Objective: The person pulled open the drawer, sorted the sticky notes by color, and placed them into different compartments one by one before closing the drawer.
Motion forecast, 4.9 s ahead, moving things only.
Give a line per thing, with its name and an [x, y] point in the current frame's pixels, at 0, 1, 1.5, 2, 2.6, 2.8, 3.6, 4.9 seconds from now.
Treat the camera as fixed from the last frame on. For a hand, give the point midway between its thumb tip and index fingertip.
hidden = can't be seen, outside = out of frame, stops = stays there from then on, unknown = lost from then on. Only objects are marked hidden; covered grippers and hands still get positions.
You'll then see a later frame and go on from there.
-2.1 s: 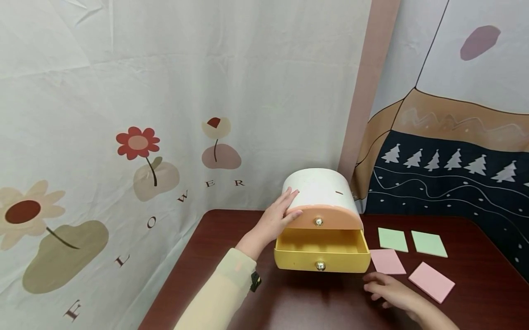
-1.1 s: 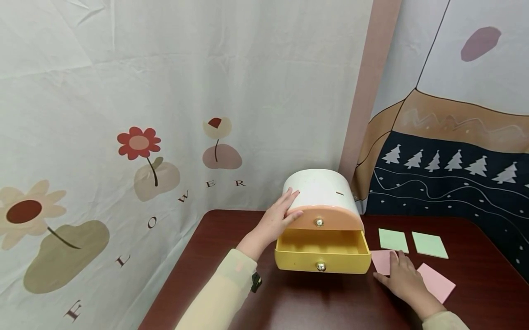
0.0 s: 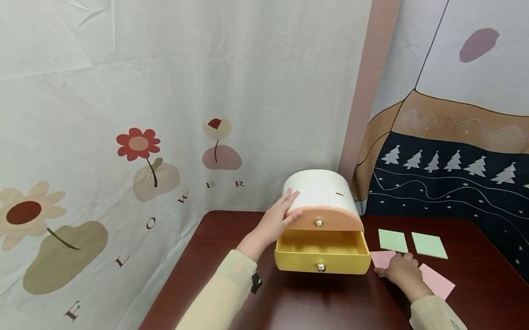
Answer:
pink sticky note pad: [384, 260] [383, 259] [382, 260] [383, 260] [384, 255] [385, 253] [389, 244] [380, 238]
right hand: [380, 268] [385, 257] [384, 253] [381, 255] [379, 255] [380, 255] [388, 251] [379, 247]

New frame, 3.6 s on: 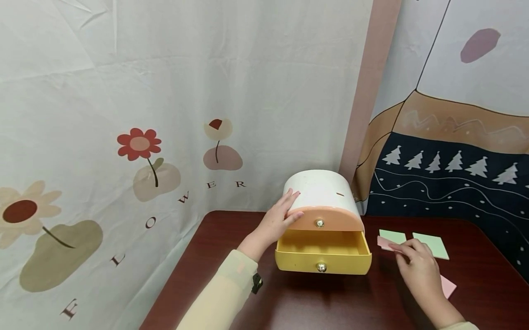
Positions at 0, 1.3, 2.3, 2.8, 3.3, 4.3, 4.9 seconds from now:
pink sticky note pad: [390, 245] [380, 238] [363, 245] [352, 244] [343, 245] [336, 245] [335, 239]
right hand: [389, 251] [379, 248] [362, 255] [352, 254] [342, 253] [333, 247] [331, 241]

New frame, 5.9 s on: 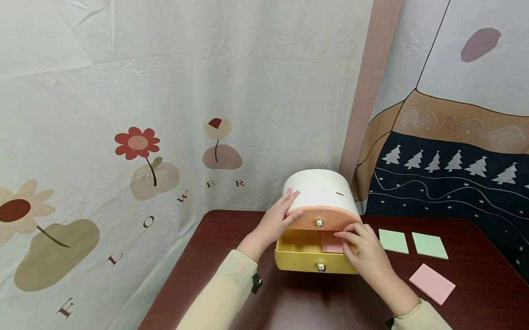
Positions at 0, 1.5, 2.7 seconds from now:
right hand: [333, 240] [374, 233] [414, 257]

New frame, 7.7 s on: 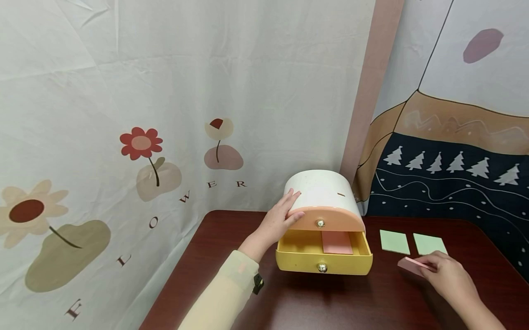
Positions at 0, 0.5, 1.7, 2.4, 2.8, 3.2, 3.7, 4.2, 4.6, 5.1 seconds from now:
pink sticky note pad: [415, 267] [411, 257] [392, 243] [373, 243] [361, 245] [353, 245] [343, 244] [334, 245] [329, 244] [328, 241]
right hand: [412, 268] [408, 262] [392, 251] [374, 253] [362, 256] [354, 255] [342, 253] [332, 249] [325, 247] [321, 243]

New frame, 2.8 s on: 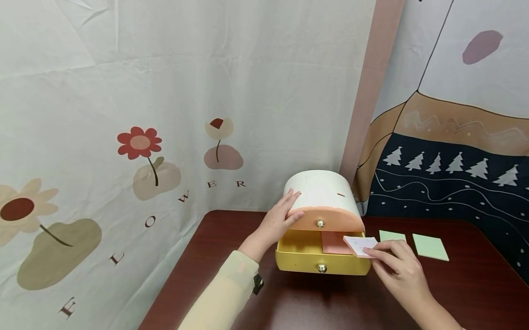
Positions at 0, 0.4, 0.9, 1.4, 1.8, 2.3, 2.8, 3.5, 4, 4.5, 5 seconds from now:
pink sticky note pad: [361, 246] [353, 245] [343, 244] [334, 246] [328, 244] [328, 241] [322, 239] [317, 247] stops
right hand: [362, 257] [354, 256] [342, 253] [332, 250] [325, 247] [321, 243] [316, 239] [318, 238] [321, 241] [324, 260] [327, 278]

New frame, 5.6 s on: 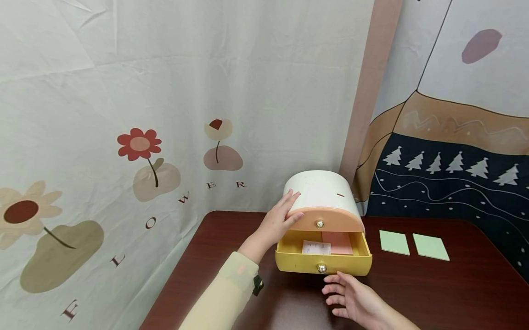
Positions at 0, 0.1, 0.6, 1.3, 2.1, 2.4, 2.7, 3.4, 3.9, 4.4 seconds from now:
yellow drawer with metal knob: [322, 256] [322, 256] [323, 256] [323, 254] [322, 247] [322, 245] [321, 244] stops
right hand: [324, 278] [323, 277] [315, 273] [312, 268] [311, 255] [309, 253] [309, 251] [309, 245] [309, 245] [312, 255]

